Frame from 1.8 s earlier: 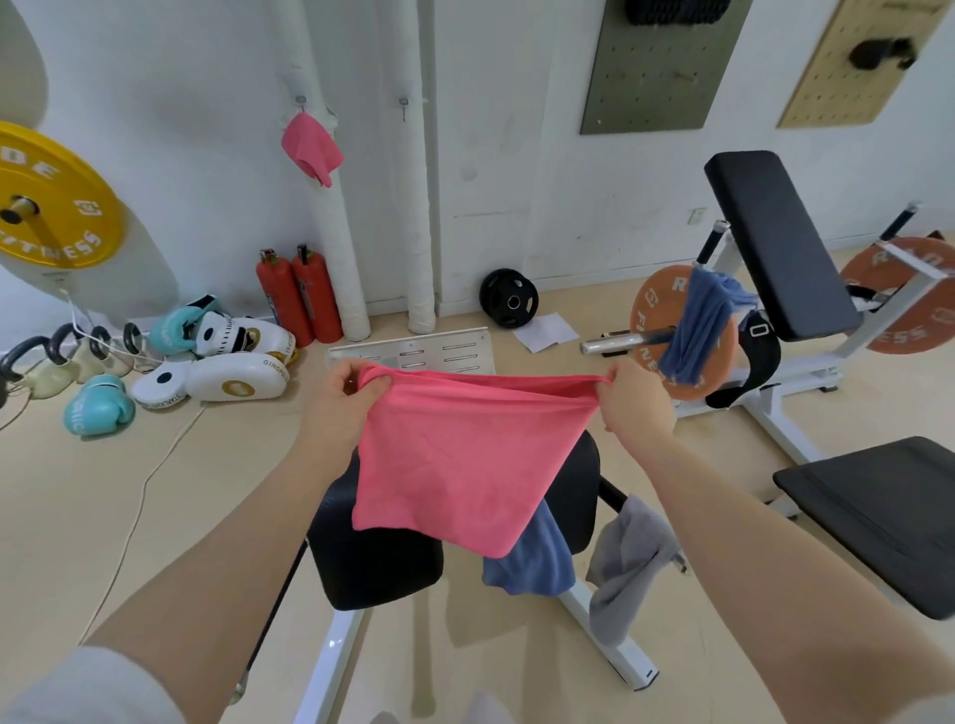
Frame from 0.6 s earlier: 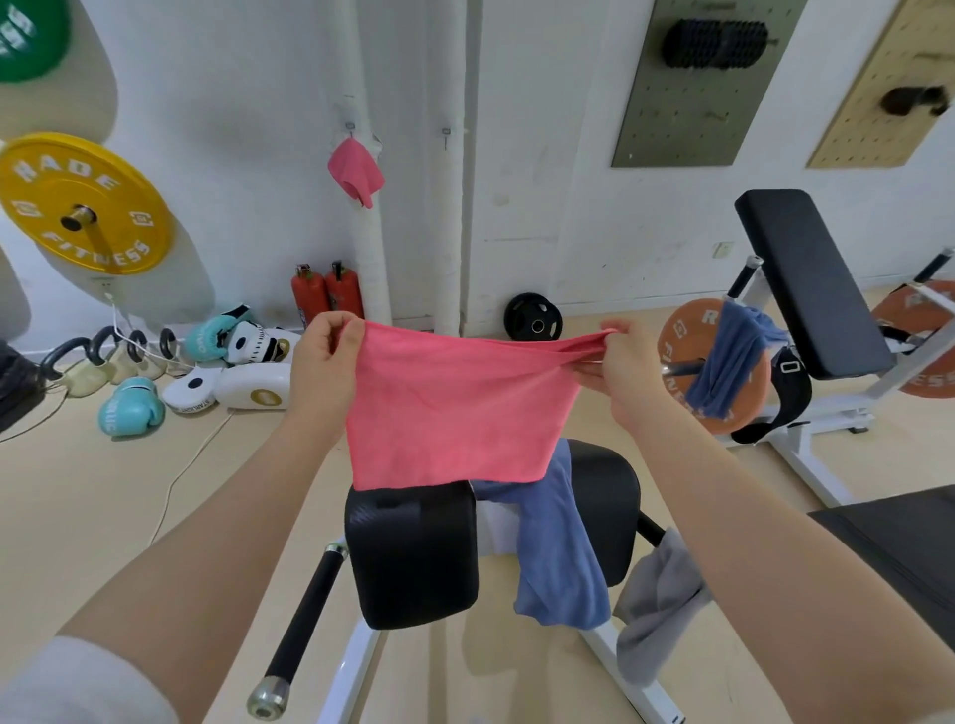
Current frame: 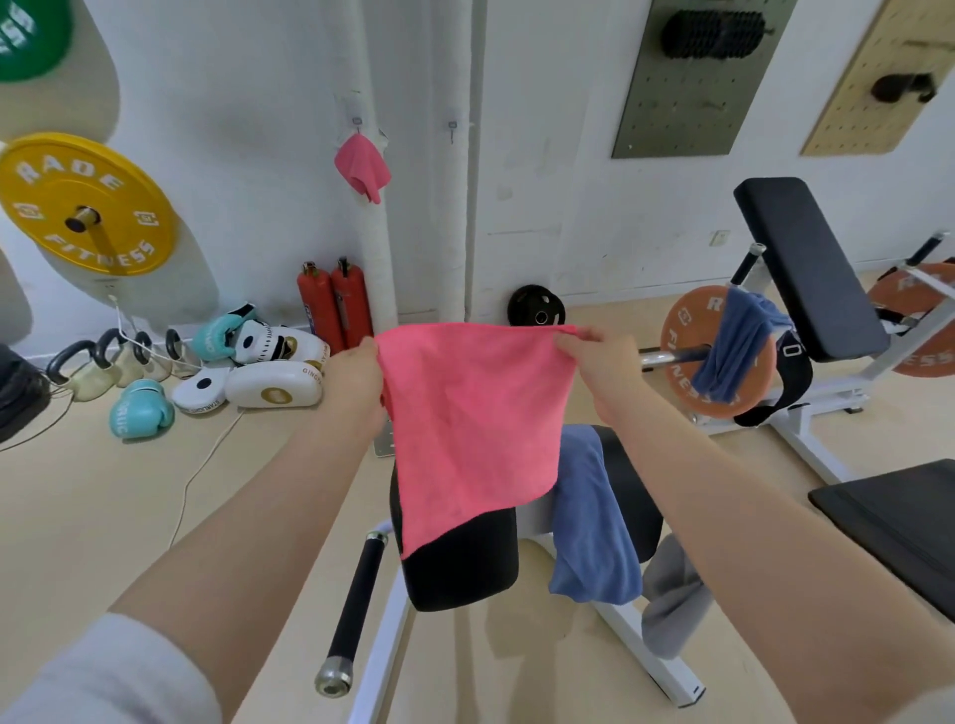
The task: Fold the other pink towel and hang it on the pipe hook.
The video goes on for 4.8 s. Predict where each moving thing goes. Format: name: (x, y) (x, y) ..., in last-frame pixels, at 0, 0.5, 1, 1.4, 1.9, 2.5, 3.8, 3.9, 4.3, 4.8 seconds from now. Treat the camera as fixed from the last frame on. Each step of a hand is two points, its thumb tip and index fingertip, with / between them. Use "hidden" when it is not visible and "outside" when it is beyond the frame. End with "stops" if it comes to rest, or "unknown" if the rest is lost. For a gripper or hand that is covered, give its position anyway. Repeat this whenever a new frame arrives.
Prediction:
pink towel: (475, 421) (436, 491) (417, 465) (483, 455) (519, 411) (504, 393) (454, 516) (453, 504) (451, 504) (461, 495)
left hand: (371, 338)/(381, 350) (427, 356)/(434, 364) (417, 355)/(445, 370) (474, 340)/(486, 349) (528, 349)/(532, 325) (449, 318)/(475, 313) (422, 581)/(440, 583) (420, 561)/(439, 554) (407, 450)/(414, 452) (421, 441)/(421, 448)
right hand: (558, 340)/(556, 339) (432, 380)/(422, 375) (424, 375)/(435, 382) (474, 356)/(483, 355) (513, 329)/(545, 339) (536, 349)/(549, 357) (531, 568)/(497, 577) (523, 540)/(491, 539) (478, 443)/(463, 446) (449, 436)/(444, 440)

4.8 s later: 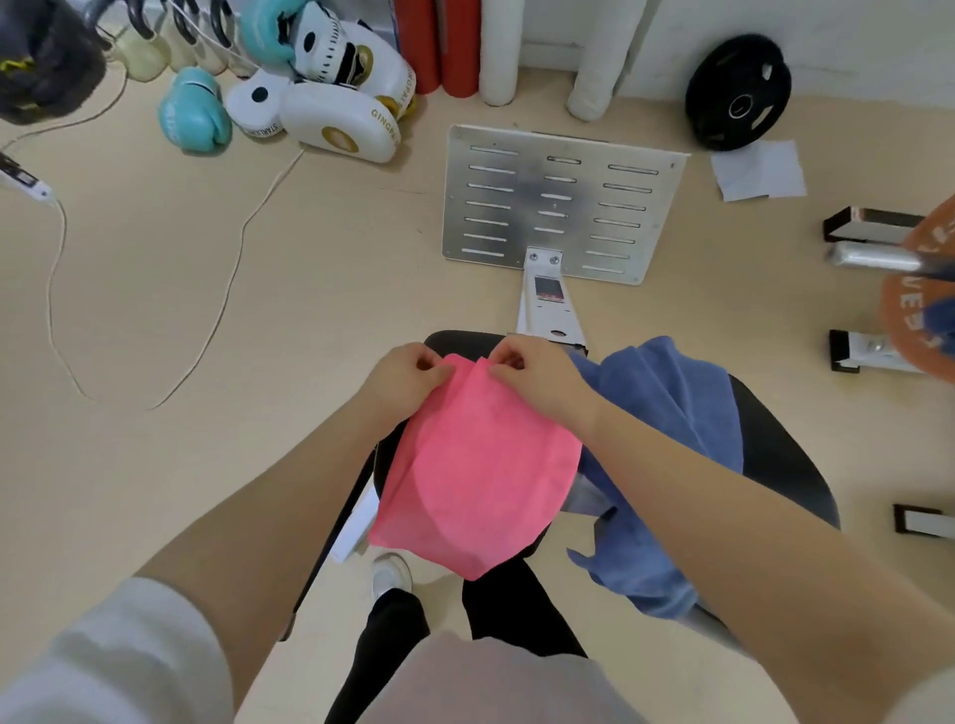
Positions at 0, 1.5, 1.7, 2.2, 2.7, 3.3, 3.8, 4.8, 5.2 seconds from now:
pink towel: (480, 470) (480, 503) (468, 504) (463, 495) (464, 493) (451, 517) outside outside outside
left hand: (450, 363)/(448, 373) (459, 454)/(422, 458) (434, 456)/(398, 476) (413, 443)/(417, 446) (409, 473)/(383, 488) (417, 476)/(395, 489) (429, 592)/(445, 587) outside outside
right hand: (495, 367)/(487, 368) (493, 356)/(503, 364) (496, 357)/(499, 362) (533, 403)/(533, 417) (565, 395)/(562, 400) (499, 529)/(541, 516) (516, 644)/(508, 618) (55, 625)/outside outside

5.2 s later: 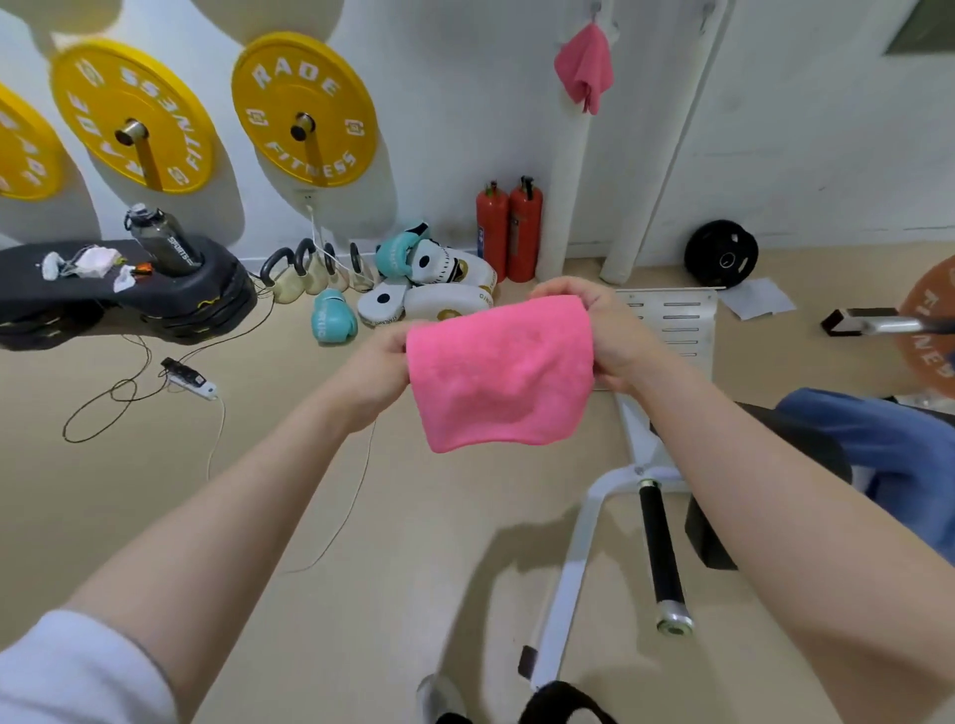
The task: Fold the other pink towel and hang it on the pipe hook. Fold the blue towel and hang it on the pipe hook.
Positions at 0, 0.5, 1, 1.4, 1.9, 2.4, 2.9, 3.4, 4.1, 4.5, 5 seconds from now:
pink towel: (500, 373) (469, 291) (571, 131) (580, 67) (629, 36) (683, 48) (686, 84) stops
left hand: (425, 370)/(458, 354) (445, 248)/(452, 247) (525, 90)/(552, 80) (584, 12)/(599, 1) outside (692, 19)/(689, 14) (695, 45)/(687, 56) (644, 51)/(653, 51) (627, 207)/(637, 213) (665, 388)/(684, 403) (808, 472)/(838, 472)
right hand: (545, 323)/(532, 308) (546, 232)/(528, 251) (584, 62)/(578, 64) (592, 21)/(586, 9) outside (709, 18)/(705, 10) (700, 66)/(699, 63) (671, 53)/(667, 46) (647, 220)/(639, 225) (703, 443)/(690, 439) (867, 522)/(855, 529)

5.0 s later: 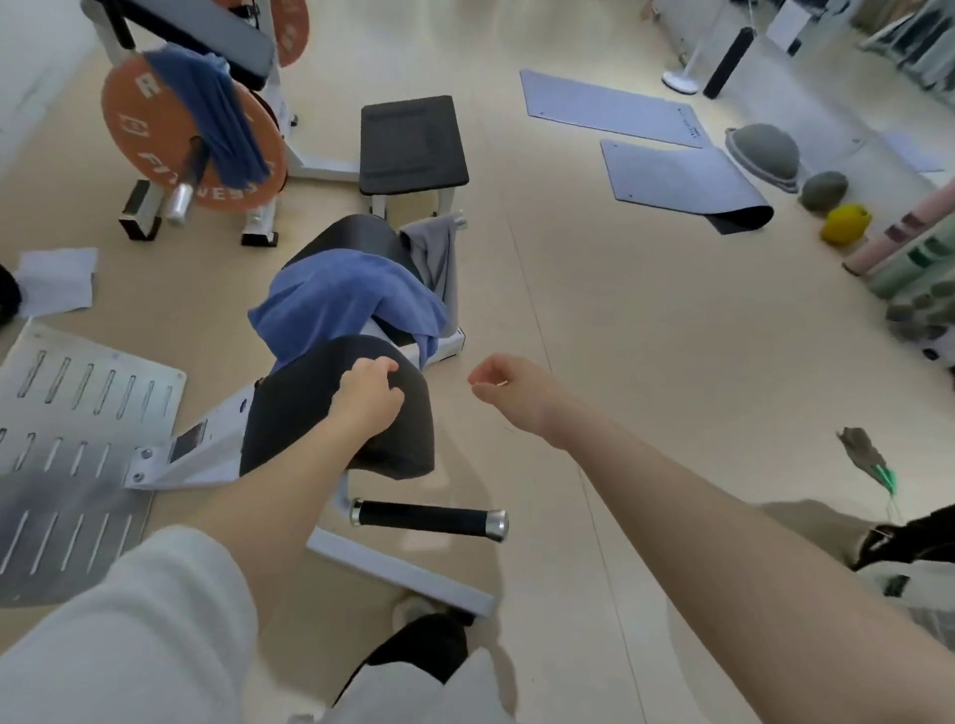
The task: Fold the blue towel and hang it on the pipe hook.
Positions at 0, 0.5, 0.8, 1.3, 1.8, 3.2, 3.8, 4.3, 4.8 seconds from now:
blue towel: (343, 299) (343, 299) (334, 307) (380, 281) (466, 305) (494, 282) (427, 247) (373, 258) (300, 254)
left hand: (398, 384)/(396, 358) (381, 384)/(352, 337) (373, 363)/(336, 328) (391, 315)/(335, 295) (483, 273)/(471, 229) (495, 195)/(489, 198) (459, 207)/(408, 210) (329, 197)/(337, 188) (253, 232)/(262, 227)
right hand: (478, 383)/(474, 387) (408, 304)/(394, 301) (375, 282)/(374, 256) (394, 244)/(381, 232) (473, 251)/(498, 251) (493, 189)/(494, 176) (454, 175)/(454, 186) (384, 183)/(386, 182) (295, 122)/(275, 111)

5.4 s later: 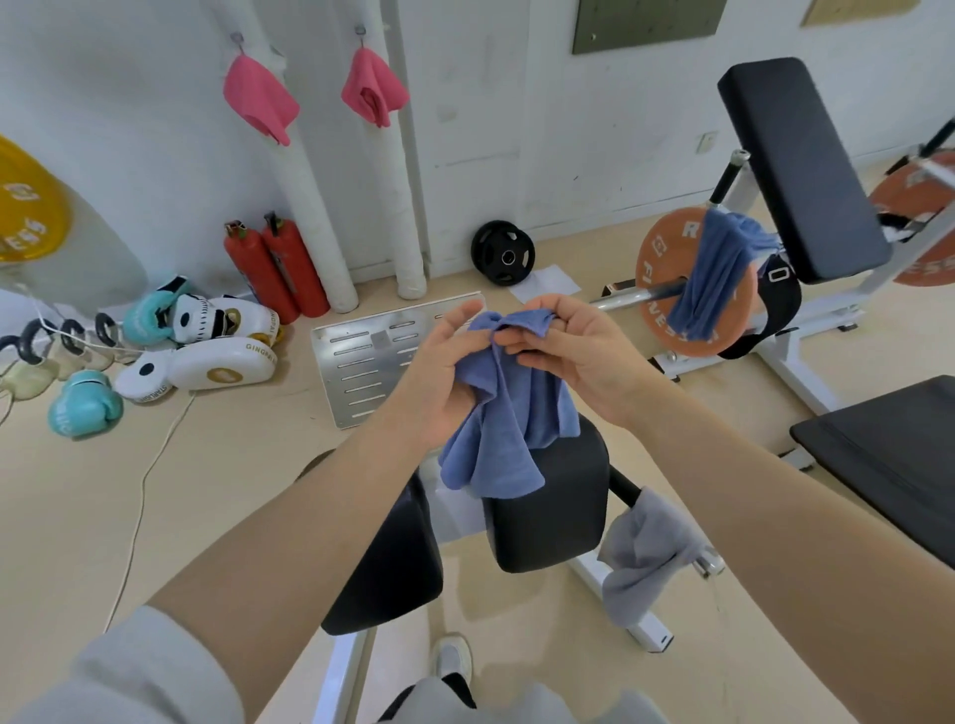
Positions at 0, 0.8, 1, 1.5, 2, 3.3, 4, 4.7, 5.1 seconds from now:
blue towel: (504, 406) (641, 578) (680, 618) (732, 669) (686, 658) (545, 547) (565, 586) (484, 345) (531, 388)
left hand: (497, 334)/(494, 310) (622, 464)/(653, 462) (649, 479)/(709, 490) (719, 516)/(763, 520) (625, 479)/(666, 498) (479, 471)/(484, 475) (551, 534)/(553, 528) (366, 288)/(382, 281) (446, 408)/(452, 399)
right hand: (521, 329)/(517, 315) (634, 472)/(659, 503) (649, 487)/(699, 517) (722, 527)/(746, 533) (683, 584)/(706, 606) (627, 522)/(578, 511) (683, 467)/(671, 470) (621, 232)/(614, 209) (661, 388)/(650, 377)

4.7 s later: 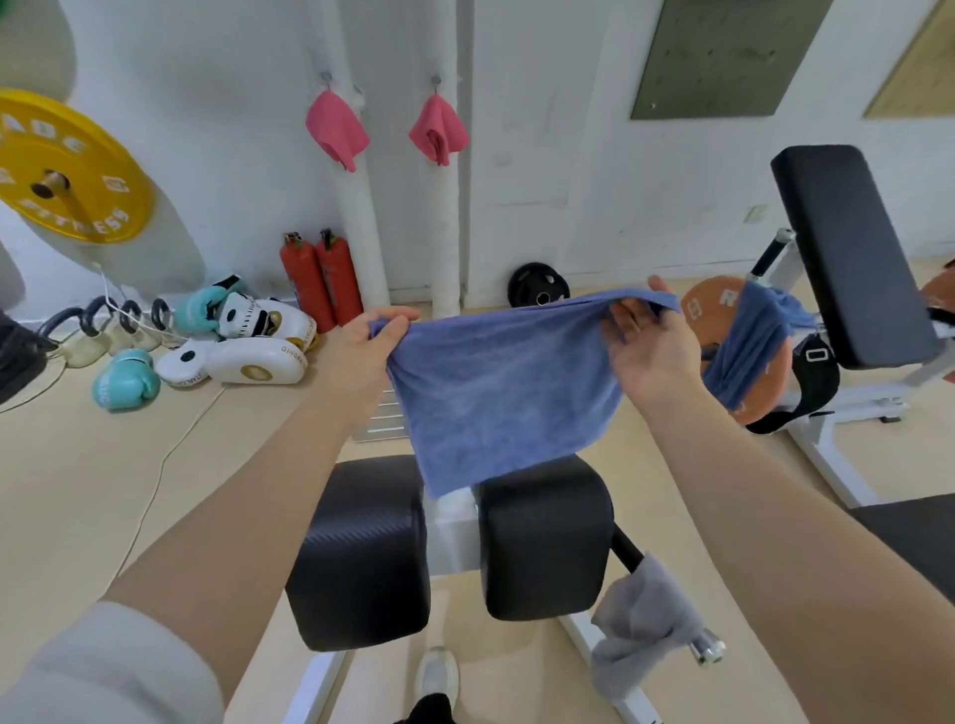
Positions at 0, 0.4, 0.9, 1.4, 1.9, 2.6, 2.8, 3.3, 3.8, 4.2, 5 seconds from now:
blue towel: (504, 388) (545, 436) (557, 524) (526, 482) (479, 471) (462, 451) (468, 455) (548, 462) (664, 647) (554, 512) (541, 514)
left hand: (402, 319)/(418, 314) (459, 443)/(466, 435) (465, 560)/(474, 567) (486, 514)/(485, 510) (478, 485)/(484, 475) (473, 473)/(488, 458) (468, 460)/(461, 436) (523, 449)/(543, 436) (562, 506)/(565, 506) (520, 445)/(516, 455) (484, 531)/(492, 538)
right hand: (652, 299)/(647, 277) (676, 455)/(666, 442) unknown

